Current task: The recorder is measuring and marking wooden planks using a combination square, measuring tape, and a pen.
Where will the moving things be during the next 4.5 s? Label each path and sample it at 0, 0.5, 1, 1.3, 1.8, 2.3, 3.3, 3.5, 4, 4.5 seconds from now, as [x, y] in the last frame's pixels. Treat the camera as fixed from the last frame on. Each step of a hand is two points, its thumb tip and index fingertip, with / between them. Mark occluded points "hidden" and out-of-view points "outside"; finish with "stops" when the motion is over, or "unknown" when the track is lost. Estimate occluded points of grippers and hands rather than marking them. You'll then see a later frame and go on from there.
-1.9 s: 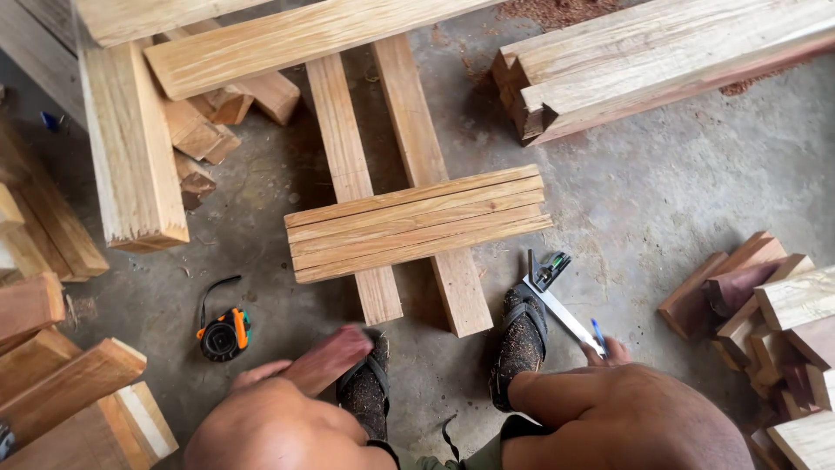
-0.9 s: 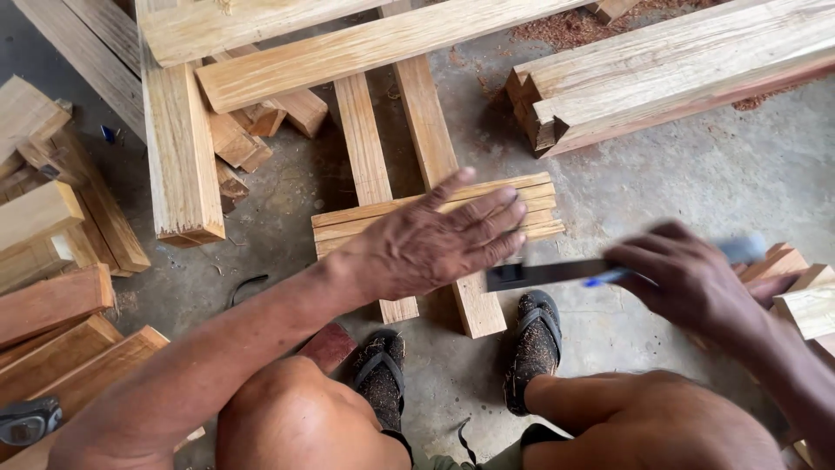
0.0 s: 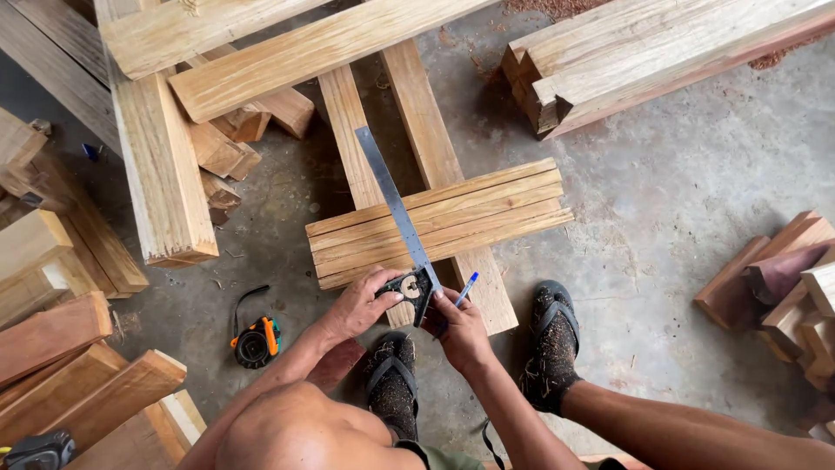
combination square: [410, 240] [422, 232] stops
blue-capped pen: [466, 290] [472, 279] [473, 276] [473, 276] [473, 276] [474, 275] [449, 215] [461, 242] [459, 216] [477, 286]
left hand: [400, 297]/[403, 276] [420, 291]/[409, 224] [424, 281]/[424, 233] [426, 266]/[426, 231] stops
right hand: [443, 293]/[434, 287] [443, 281]/[437, 273] [444, 278]/[439, 266] [444, 276]/[440, 261] [446, 277]/[442, 260] [446, 275]/[440, 260] [434, 210]/[429, 201] [445, 237]/[438, 229] [440, 210]/[437, 199] [457, 281]/[450, 276]

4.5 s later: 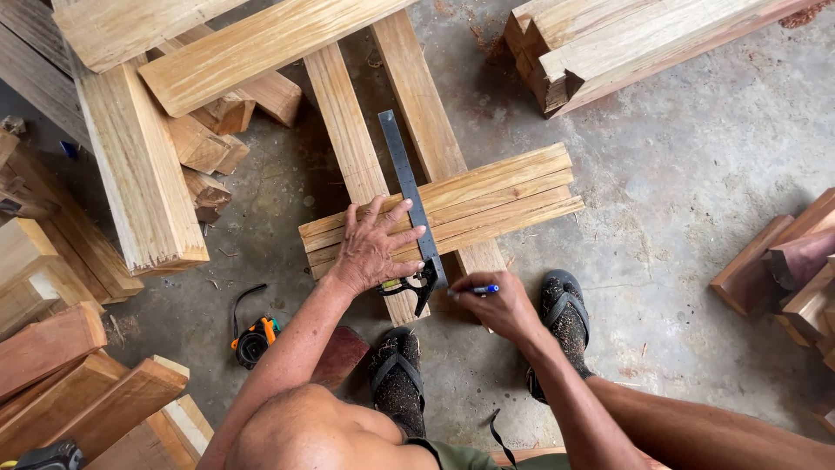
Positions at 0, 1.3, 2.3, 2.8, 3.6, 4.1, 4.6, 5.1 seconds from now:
combination square: [419, 226] [433, 221] [433, 221] [437, 218] [427, 213] [321, 249] [354, 275] [350, 251]
blue-capped pen: [478, 290] [477, 268] [504, 235] [468, 220] [471, 268] [383, 329] [416, 327] [423, 299]
left hand: [422, 270]/[419, 234] [439, 268]/[437, 230] [440, 266]/[437, 230] [441, 266]/[441, 228] [435, 267]/[435, 224] [338, 267]/[344, 246] [366, 286]/[374, 278] [422, 317]/[407, 281]
right hand: [457, 286]/[449, 280] [459, 266]/[453, 256] [480, 231]/[479, 226] [454, 219]/[447, 209] [453, 265]/[447, 258] [376, 331]/[374, 290] [413, 335]/[404, 302] [418, 307]/[406, 279]

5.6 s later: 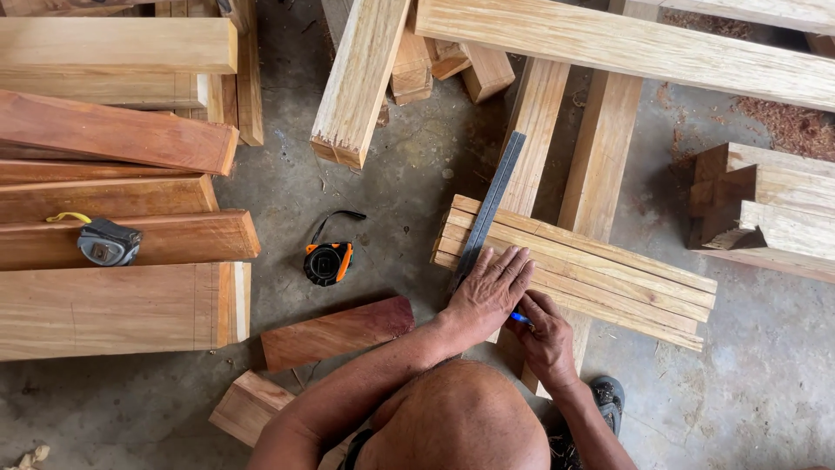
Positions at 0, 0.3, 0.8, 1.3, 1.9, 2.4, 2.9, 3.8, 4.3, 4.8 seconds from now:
combination square: [478, 235] [475, 224] [473, 223] [473, 222] [474, 221] [473, 221] [478, 221] [476, 219] [479, 217] [486, 199]
blue-capped pen: [519, 317] [515, 313] [520, 310] [521, 311] [522, 312] [532, 301] [540, 219] [539, 234] [548, 234] [476, 223]
left hand: [511, 300]/[530, 263] [505, 291]/[521, 255] [503, 290]/[520, 253] [503, 290]/[521, 252] [506, 288]/[521, 253] [503, 289]/[522, 253] [506, 286]/[523, 252] [493, 311]/[527, 240] [493, 296]/[526, 245] [492, 306]/[515, 261]
right hand: [510, 321]/[514, 290] [505, 316]/[512, 283] [507, 315]/[516, 282] [507, 314]/[515, 281] [508, 314]/[515, 282] [516, 306]/[525, 275] [534, 227]/[537, 215] [533, 238]/[536, 219] [537, 236]/[539, 224] [469, 226]/[466, 218]

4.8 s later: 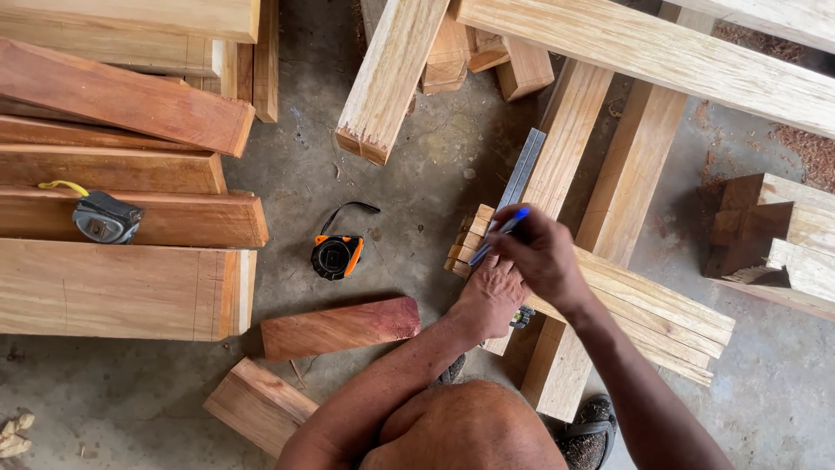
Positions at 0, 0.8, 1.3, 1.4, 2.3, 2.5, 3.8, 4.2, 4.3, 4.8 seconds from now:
combination square: [508, 204] [493, 223] [492, 215] [492, 217] [518, 244] [655, 308] hidden [657, 460] [661, 446] [685, 459]
blue-capped pen: [502, 232] [497, 184] [444, 277] [425, 308] [651, 389] [637, 372] hidden hidden [640, 459] [832, 429]
short reddish wooden plank: [339, 328] [339, 328] [339, 328] [339, 328] [339, 328] [339, 328] [374, 326] [373, 339] [369, 348] [778, 229]
left hand: [502, 313]/[531, 270] [503, 309]/[540, 258] [528, 296]/[533, 252] [532, 307]/[536, 250] [500, 308]/[513, 280] [609, 331]/[620, 297] [355, 335]/[343, 284] [343, 359]/[342, 308] [341, 375]/[339, 316] [633, 264]/[664, 161]
right hand: [495, 236]/[492, 227] [485, 190]/[491, 179] [462, 263]/[442, 260] [441, 294]/[428, 289] [637, 393]/[633, 389] [618, 375]/[606, 367] unknown

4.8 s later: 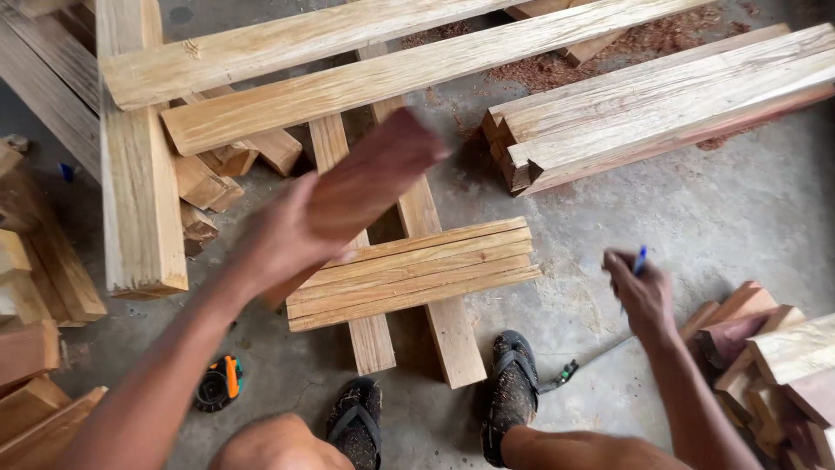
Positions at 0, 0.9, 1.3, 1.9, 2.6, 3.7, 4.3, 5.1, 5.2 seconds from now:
blue-capped pen: [639, 261] [545, 195] [547, 208] [553, 206] [549, 210] [560, 210] [563, 212] [616, 276] [615, 278]
short reddish wooden plank: [352, 198] [471, 205] [449, 223] [451, 226] [452, 232] [460, 232] [463, 231] [550, 251] [550, 251]
left hand: [355, 266]/[323, 183] [458, 211]/[448, 209] [405, 223]/[408, 227] [407, 232]/[408, 235] [405, 238]/[404, 243] [416, 235]/[413, 236] [417, 233]/[417, 237] [400, 342]/[409, 246] [394, 341]/[412, 252]
right hand: [609, 260]/[606, 261] [532, 205]/[527, 191] [535, 218]/[527, 203] [538, 215]/[533, 205] [535, 217]/[530, 208] [546, 217]/[542, 207] [545, 223]/[539, 205] [599, 274]/[600, 273] [596, 282]/[601, 280]

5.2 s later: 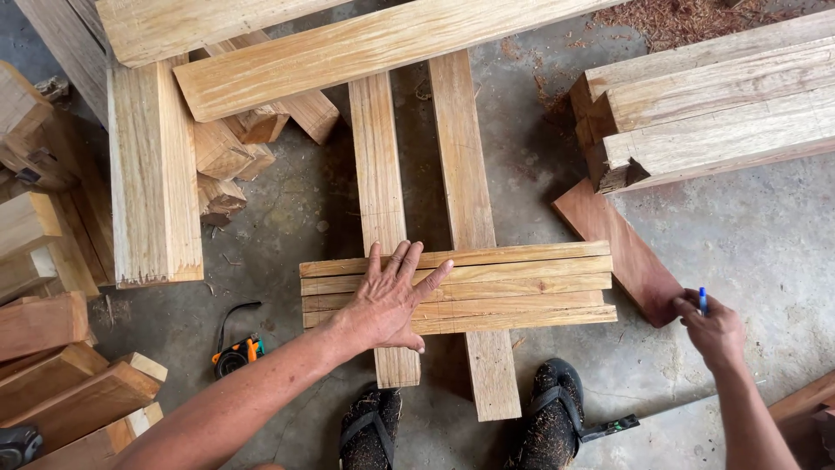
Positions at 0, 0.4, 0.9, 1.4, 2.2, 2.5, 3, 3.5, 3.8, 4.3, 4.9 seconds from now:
combination square: [646, 416] [646, 416] [646, 416] [646, 416] [668, 397] [806, 431] outside [379, 339] [439, 305] [437, 292] [436, 291]
blue-capped pen: [703, 302] [638, 305] [597, 301] [646, 326] [656, 388] [778, 408] [579, 321] [520, 347] [500, 341] [497, 336] [490, 339]
left hand: [420, 358]/[449, 261] [404, 339]/[450, 264] [393, 344]/[429, 261] [402, 355]/[427, 256] [378, 326]/[376, 281] [435, 360]/[428, 321] [471, 377]/[498, 350] [365, 293]/[373, 286] [403, 245]/[403, 226] [417, 243]/[406, 216] [415, 253]/[427, 239]
right hand: [676, 302]/[682, 299] [619, 303]/[627, 279] [564, 302]/[587, 275] [634, 320]/[634, 306] [637, 382]/[635, 396] [740, 378]/[724, 385] [520, 293]/[526, 309] [503, 354]/[505, 325] [469, 345]/[464, 348] [463, 330]/[461, 327] [460, 334]/[458, 333]

